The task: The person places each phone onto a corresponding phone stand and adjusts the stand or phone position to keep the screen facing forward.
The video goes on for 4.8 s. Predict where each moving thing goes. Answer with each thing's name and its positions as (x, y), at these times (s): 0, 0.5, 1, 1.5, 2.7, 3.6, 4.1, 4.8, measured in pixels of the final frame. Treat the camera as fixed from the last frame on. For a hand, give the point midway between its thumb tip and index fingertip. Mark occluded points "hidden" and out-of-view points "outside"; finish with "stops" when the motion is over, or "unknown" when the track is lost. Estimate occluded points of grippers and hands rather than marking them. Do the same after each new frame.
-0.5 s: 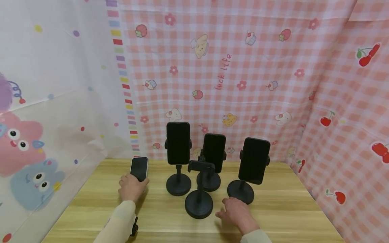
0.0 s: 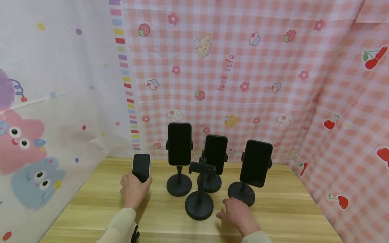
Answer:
phone with light blue case: (141, 167) (145, 168) (149, 168) (153, 169) (169, 171) (199, 175) (205, 176) (205, 174)
left hand: (144, 175) (148, 173) (152, 173) (156, 173) (172, 175) (199, 178) (203, 178) (203, 185)
right hand: (218, 205) (216, 204) (217, 203) (217, 197) (219, 179) (214, 166) (211, 174) (211, 172)

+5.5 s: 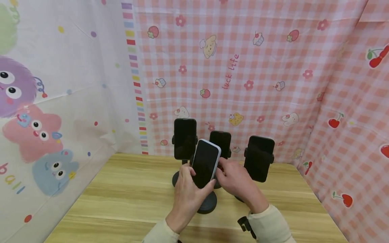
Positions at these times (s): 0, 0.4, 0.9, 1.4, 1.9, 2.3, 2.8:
right hand: (213, 165) (212, 164) (211, 165) (210, 166) (212, 164) (214, 159) (215, 156)

